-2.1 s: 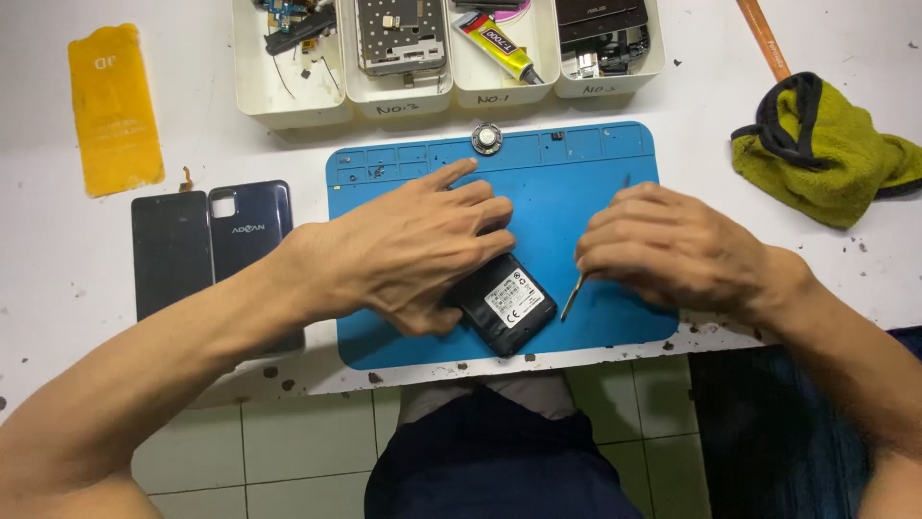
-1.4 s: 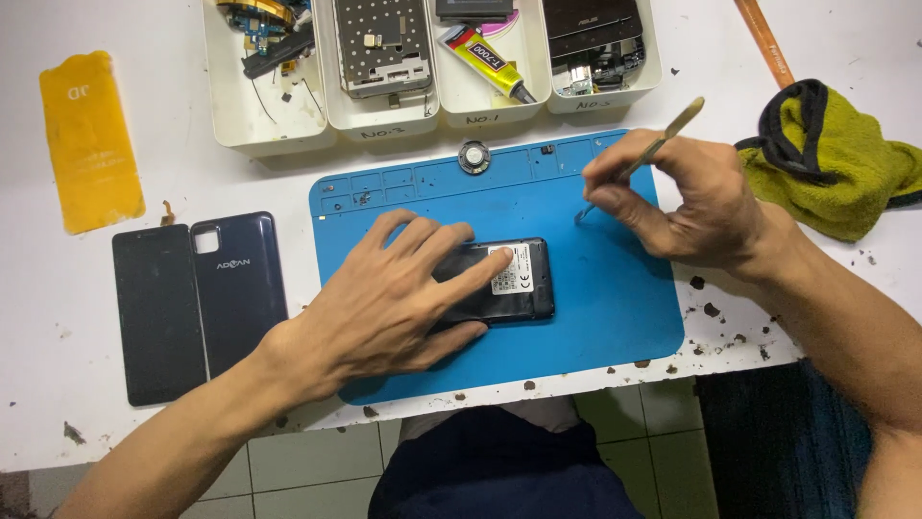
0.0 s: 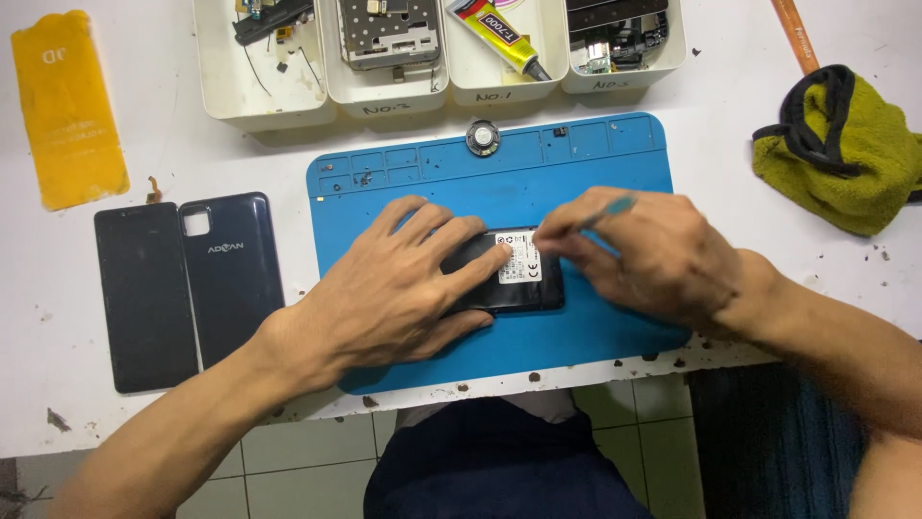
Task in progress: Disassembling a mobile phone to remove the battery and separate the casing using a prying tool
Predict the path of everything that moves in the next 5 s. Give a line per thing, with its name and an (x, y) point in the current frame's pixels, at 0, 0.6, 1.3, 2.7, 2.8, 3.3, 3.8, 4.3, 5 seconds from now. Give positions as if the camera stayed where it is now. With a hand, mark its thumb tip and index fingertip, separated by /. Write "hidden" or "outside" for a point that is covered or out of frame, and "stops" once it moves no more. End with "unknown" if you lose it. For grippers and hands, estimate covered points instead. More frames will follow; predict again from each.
metal prying tool: (591, 221) (674, 183) (619, 301) (546, 399) (545, 399) (546, 403) (539, 423) (543, 427) (580, 411)
left hand: (489, 318)/(502, 252) (467, 321)/(482, 245) (465, 320)/(482, 240) (477, 321)/(481, 240) (479, 322)/(482, 242) (479, 317)/(481, 244) (483, 318)/(482, 243) (513, 315)/(493, 235) (509, 315)/(486, 244)
right hand: (545, 255)/(549, 237) (597, 241)/(604, 206) (574, 330)/(574, 304) (531, 399)/(558, 406) (532, 401)/(558, 404) (530, 396)/(552, 404) (524, 401)/(520, 384) (524, 397)/(517, 386) (540, 387)/(544, 358)

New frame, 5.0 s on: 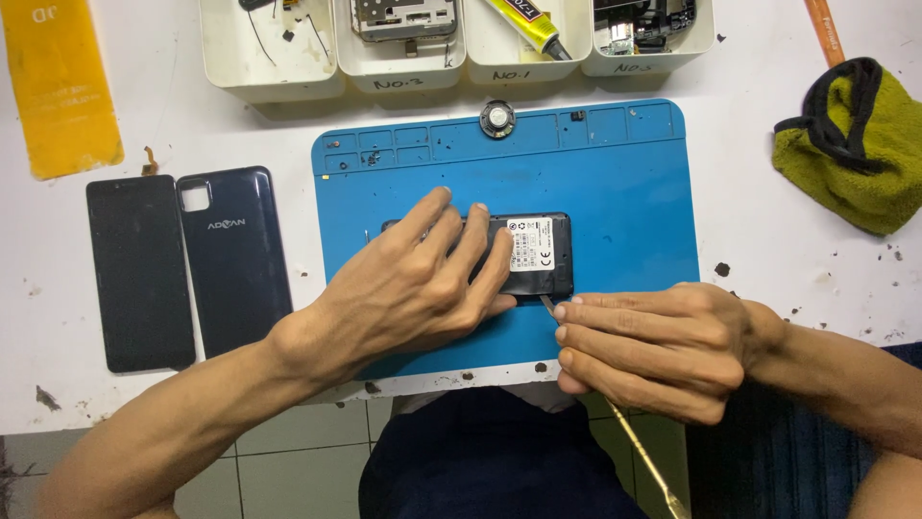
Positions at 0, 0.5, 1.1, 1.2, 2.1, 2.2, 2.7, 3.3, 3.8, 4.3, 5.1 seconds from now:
black phone body: (480, 259) (482, 262) (488, 264) (488, 265) (485, 270) (483, 269) (486, 271) (473, 300) stops
black battery with white label: (510, 257) (510, 257) (512, 256) (511, 255) (510, 256) (510, 255) (515, 254) (527, 230) (508, 240) (536, 207) (535, 206)
metal prying tool: (612, 407) (591, 423) (654, 178) (639, 196) (560, 190) stops
left hand: (520, 305)/(499, 231) (525, 312)/(499, 229) (511, 305)/(504, 235) (509, 300)/(505, 235) (517, 301)/(504, 240) (515, 298)/(500, 238) (508, 287)/(483, 241) (481, 242)/(473, 241) (502, 260)/(501, 208) (435, 180)/(458, 161) (501, 258)/(485, 146)
right hand: (553, 379)/(558, 350) (544, 368)/(543, 350) (632, 232)/(625, 176) (626, 228)/(620, 176) (546, 305)/(517, 185) (546, 306)/(519, 189) (540, 286)/(532, 224) (559, 234)/(618, 242) (539, 246)/(536, 252) (570, 216)/(572, 224) (569, 219)/(557, 206)

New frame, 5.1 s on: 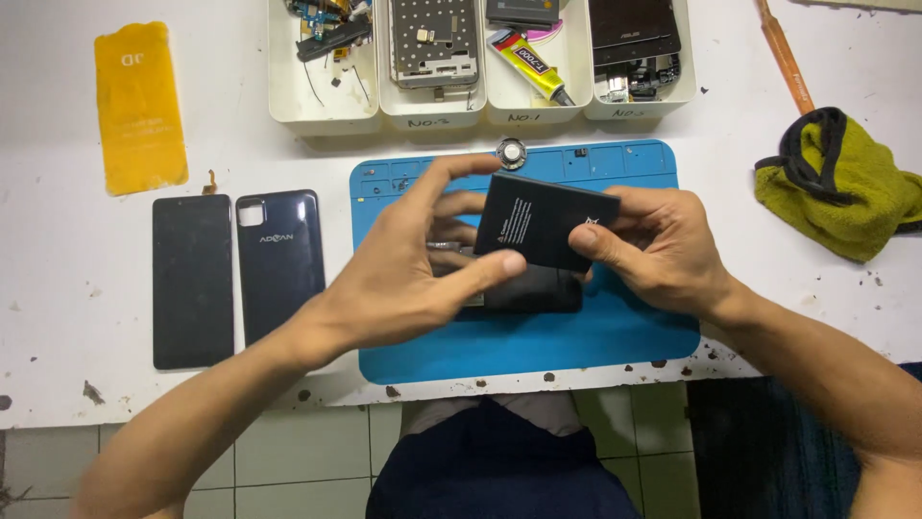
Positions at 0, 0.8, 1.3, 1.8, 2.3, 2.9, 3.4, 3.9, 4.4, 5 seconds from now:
black battery with white label: (546, 225) (538, 239) (546, 230) (538, 252) (538, 250) (536, 227) (538, 232) (563, 212) (547, 228) (541, 233)
left hand: (519, 263)/(506, 173) (501, 250)/(512, 249) (476, 215)/(474, 246) (489, 245)/(494, 210) (453, 186)/(456, 196) (485, 243)/(491, 223) (482, 224)/(480, 217) (478, 223)/(481, 191) (503, 264)/(511, 216) (502, 263)/(508, 240)
right hand: (576, 238)/(564, 228) (553, 265)/(538, 245) (566, 251)/(551, 232) (557, 272)/(541, 257) (558, 274)/(548, 263) (571, 238)/(566, 258) (563, 265)/(544, 243) (564, 256)/(548, 184) (550, 274)/(530, 202) (568, 252)/(526, 209)

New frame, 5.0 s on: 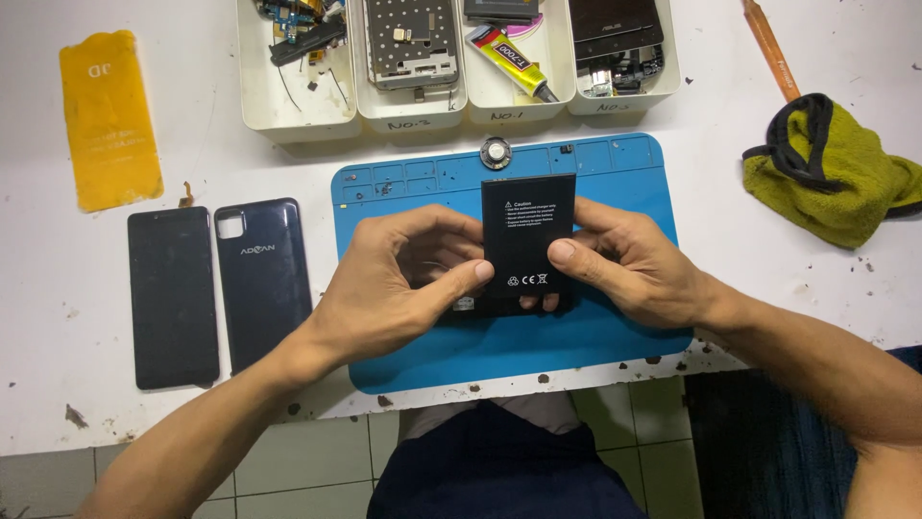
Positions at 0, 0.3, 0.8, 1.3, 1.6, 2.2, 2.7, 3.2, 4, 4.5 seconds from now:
black battery with white label: (529, 236) (528, 237) (534, 265) (541, 291) (547, 292) (523, 297) (521, 293) (516, 274) (553, 85) outside
left hand: (490, 269)/(495, 245) (488, 268)/(494, 247) (493, 285)/(501, 250) (507, 301)/(520, 261) (522, 320)/(518, 229) (524, 333)/(520, 229) (498, 317)/(529, 228) (490, 279)/(528, 231) (340, 351)/(356, 239) (281, 408)/(291, 198)
right hand: (557, 256)/(513, 211) (555, 254)/(514, 208) (540, 352)/(543, 188) (531, 364)/(533, 230) (523, 345)/(532, 224) (530, 349)/(519, 230) (531, 342)/(548, 224) (519, 329)/(535, 207) (558, 161)/outside (525, 15)/outside

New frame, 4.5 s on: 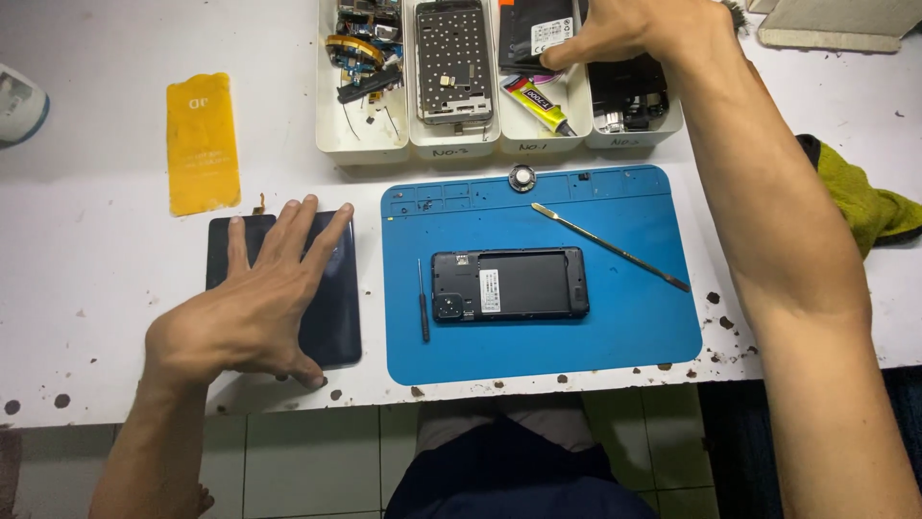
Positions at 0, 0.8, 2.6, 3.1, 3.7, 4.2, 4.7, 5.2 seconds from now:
black phone body: (510, 285) (510, 285) (510, 285) (510, 285) (510, 285) (510, 279) (510, 269) (513, 258)
metal prying tool: (611, 247) (611, 247) (611, 247) (611, 247) (611, 247) (605, 243) (599, 241) (621, 221)
dark blue Advan back cover: (326, 288) (354, 246) (448, 59) (453, 67) (461, 79) stops
left hand: (322, 396)/(349, 207) (366, 353)/(338, 156) (260, 103)/(235, 58) (305, 121)/(284, 87) (340, 131)/(333, 114) (466, 337)/(471, 247) (467, 311)/(470, 239) (463, 285)/(470, 247)
right hand: (550, 66)/(567, 19) (452, 225)/(428, 194) (486, 119)/(495, 49) unknown

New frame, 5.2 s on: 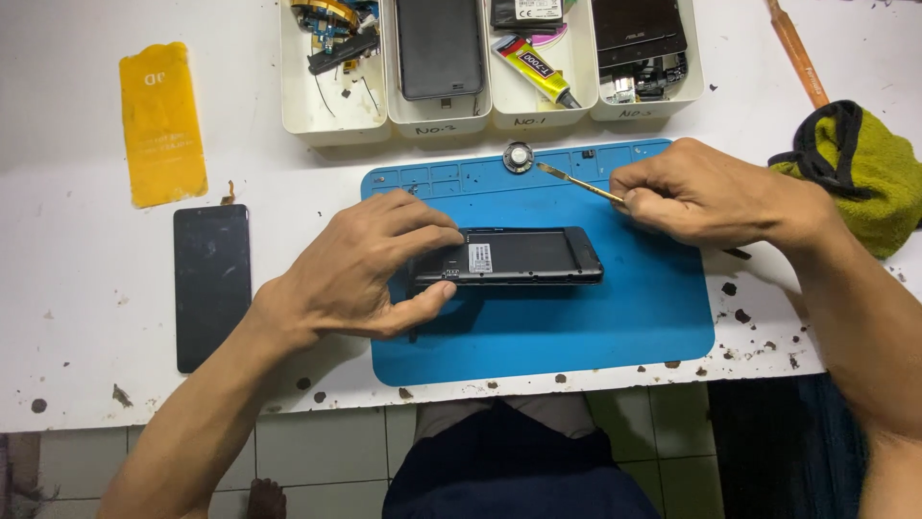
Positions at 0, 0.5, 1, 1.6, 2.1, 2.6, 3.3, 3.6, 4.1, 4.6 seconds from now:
black phone body: (507, 257) (509, 249) (510, 248) (509, 256) (510, 258) (512, 270) stops
metal prying tool: (631, 206) (628, 153) (573, 253) (592, 301) (595, 305) (580, 186) (561, 215) (563, 230) (551, 236) (557, 254)
left hand: (451, 288)/(459, 243) (449, 274)/(459, 239) (453, 278)/(460, 240) (459, 292)/(462, 249) (461, 297)/(462, 253) (459, 320)/(464, 266) (453, 324)/(462, 260) (414, 204)/(415, 180) (450, 332)/(470, 206) (444, 298)/(500, 189)
right hand: (626, 199)/(661, 221) (635, 144)/(623, 180) (582, 301)/(573, 262) (573, 297)/(585, 275) (573, 307)/(594, 280) (580, 210)/(570, 219) (547, 255)/(542, 219) (550, 251)/(539, 230) (557, 250)/(542, 230) (565, 265)/(562, 253)

